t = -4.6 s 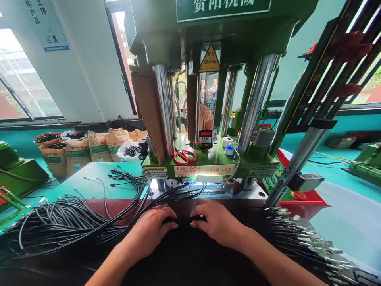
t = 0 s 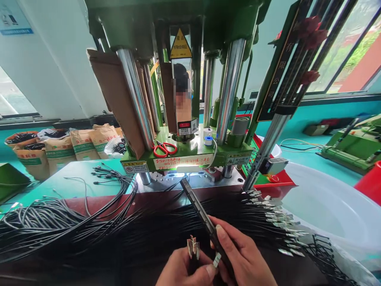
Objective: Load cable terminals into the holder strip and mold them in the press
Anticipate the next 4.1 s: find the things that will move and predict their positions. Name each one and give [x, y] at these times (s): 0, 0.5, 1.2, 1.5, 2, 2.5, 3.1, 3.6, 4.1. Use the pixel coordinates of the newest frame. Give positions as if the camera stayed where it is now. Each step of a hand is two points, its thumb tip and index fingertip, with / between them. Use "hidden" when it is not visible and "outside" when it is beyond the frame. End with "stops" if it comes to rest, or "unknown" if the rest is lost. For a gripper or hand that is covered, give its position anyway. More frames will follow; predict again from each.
dark metal holder strip: [207, 225] [205, 227] [215, 229] [215, 228] [214, 229] [210, 232] [216, 233] [213, 234] [211, 237]
bunch of black cables with metal terminals: hidden [191, 252] [194, 241] [199, 241] [194, 249] [195, 251] [193, 243] stops
right hand: [215, 225]/[204, 217] [213, 230]/[203, 220] [223, 230]/[211, 222] [224, 230]/[212, 223] [223, 232]/[211, 223] [221, 238]/[210, 227] [226, 238]/[213, 230] [225, 242]/[211, 229] [222, 245]/[210, 231]

